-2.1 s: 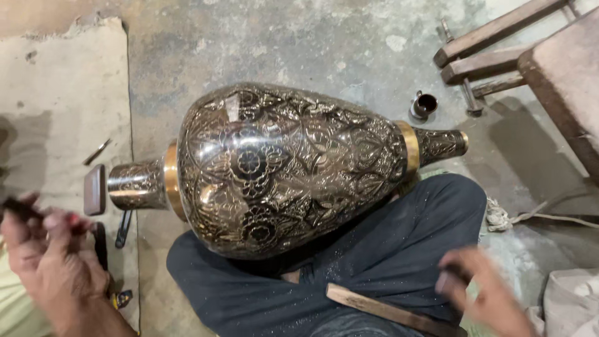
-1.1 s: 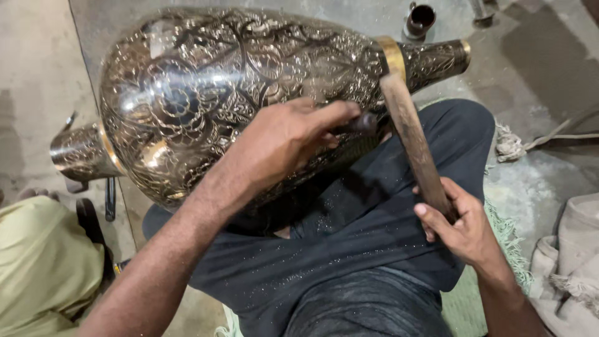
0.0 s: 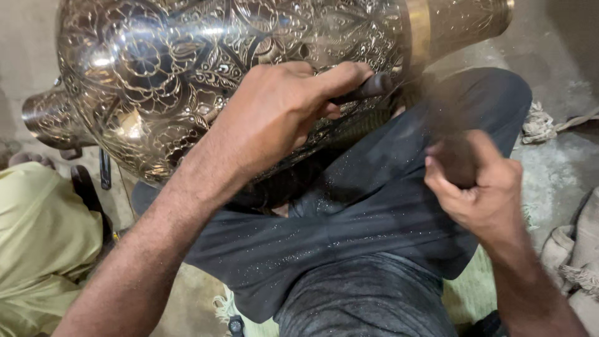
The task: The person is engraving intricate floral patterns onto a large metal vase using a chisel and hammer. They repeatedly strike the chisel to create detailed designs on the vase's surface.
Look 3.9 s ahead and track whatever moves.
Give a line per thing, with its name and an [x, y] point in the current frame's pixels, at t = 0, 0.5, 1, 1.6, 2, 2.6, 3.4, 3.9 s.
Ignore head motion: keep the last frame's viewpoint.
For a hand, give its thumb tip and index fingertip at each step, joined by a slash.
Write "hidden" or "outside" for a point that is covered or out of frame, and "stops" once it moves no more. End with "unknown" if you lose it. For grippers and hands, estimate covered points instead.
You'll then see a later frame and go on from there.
wooden striking stick: [440, 112] [512, 101] [520, 93] [448, 112] [524, 118] [523, 117] [454, 92] [523, 120]
left hand: [339, 101]/[359, 75] [339, 105]/[364, 73] [341, 94]/[362, 67] [334, 101]/[367, 72] [337, 95]/[363, 68] [336, 99]/[358, 71] [324, 101]/[351, 75] [331, 99]/[352, 73]
right hand: [428, 163]/[441, 149] [431, 148]/[449, 147] [432, 158]/[439, 149] [423, 157]/[440, 152] [429, 154]/[444, 159] [420, 146]/[437, 142] [429, 148]/[445, 145] [424, 148]/[448, 157]

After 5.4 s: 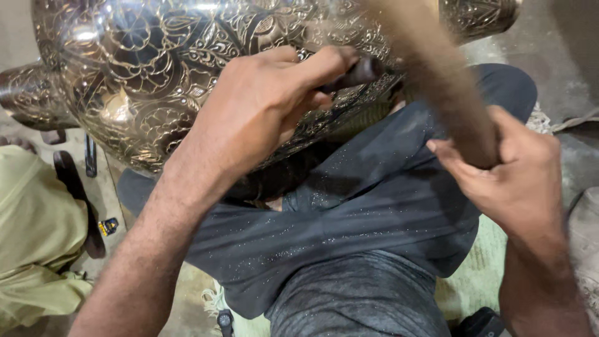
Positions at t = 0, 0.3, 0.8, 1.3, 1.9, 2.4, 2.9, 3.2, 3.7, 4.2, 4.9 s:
dark metal chisel: [351, 75] [355, 73] [354, 74] [381, 80] [377, 132] [378, 134] [371, 137] [393, 62] [310, 68] [318, 67] [319, 79]
wooden striking stick: [442, 80] [506, 85] [548, 95] [476, 85] [391, 121] [495, 182] [435, 149] [437, 121] [414, 87] [445, 56] [537, 53]
large engraved metal vase: [215, 54] [215, 54] [215, 54] [218, 60] [228, 54] [228, 54] [228, 54] [226, 54] [213, 55] stops
left hand: [332, 88]/[347, 55] [322, 80]/[350, 54] [329, 90]/[349, 57] [348, 87]/[380, 75] [351, 118]/[383, 114] [358, 110]/[397, 113] [355, 115]/[383, 121] [364, 80]/[398, 56] [296, 89]/[308, 40] [308, 96]/[313, 47] [305, 99]/[315, 55]
right hand: [434, 144]/[459, 152] [433, 137]/[457, 138] [432, 145]/[465, 142] [395, 172]/[411, 164] [361, 185]/[372, 182] [366, 187]/[376, 189] [361, 183]/[379, 186] [375, 187]/[405, 171] [423, 164]/[434, 145] [450, 125]/[468, 105] [446, 109]/[462, 109]

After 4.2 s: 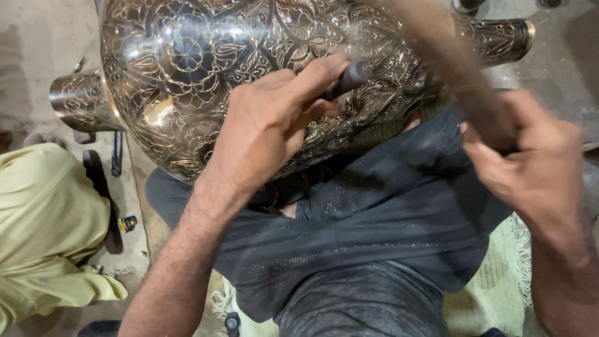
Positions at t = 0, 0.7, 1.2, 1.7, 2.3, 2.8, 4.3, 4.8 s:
dark metal chisel: [343, 81] [344, 91] [336, 82] [334, 86] [326, 89] [326, 80] [325, 85] [324, 86]
wooden striking stick: [459, 73] [546, 73] [453, 63] [419, 86] [522, 69] [562, 89] [415, 68] [479, 64]
left hand: [332, 106]/[341, 63] [329, 110]/[342, 70] [326, 106]/[333, 68] [324, 109]/[329, 74] [323, 108]/[324, 71] [309, 105]/[325, 63] [317, 106]/[323, 64] [314, 111]/[322, 67]
right hand: [463, 137]/[480, 118] [460, 122]/[475, 122] [463, 118]/[480, 107] [455, 129]/[473, 125] [461, 116]/[475, 110] [463, 114]/[479, 114] [463, 119]/[487, 108] [459, 121]/[479, 113]

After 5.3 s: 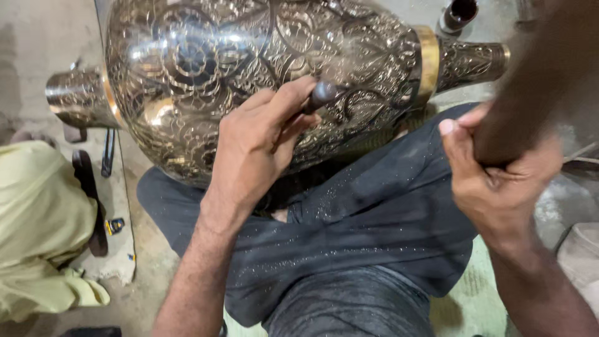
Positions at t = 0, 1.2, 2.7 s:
dark metal chisel: [317, 96] [349, 80] [369, 110]
wooden striking stick: [533, 84] [430, 101] [505, 143]
large engraved metal vase: [255, 77] [268, 80] [276, 73]
left hand: [315, 117]/[315, 80] [334, 98]/[352, 64] [350, 119]/[371, 98]
right hand: [440, 130]/[457, 115] [411, 189]/[425, 162] [413, 187]/[430, 179]

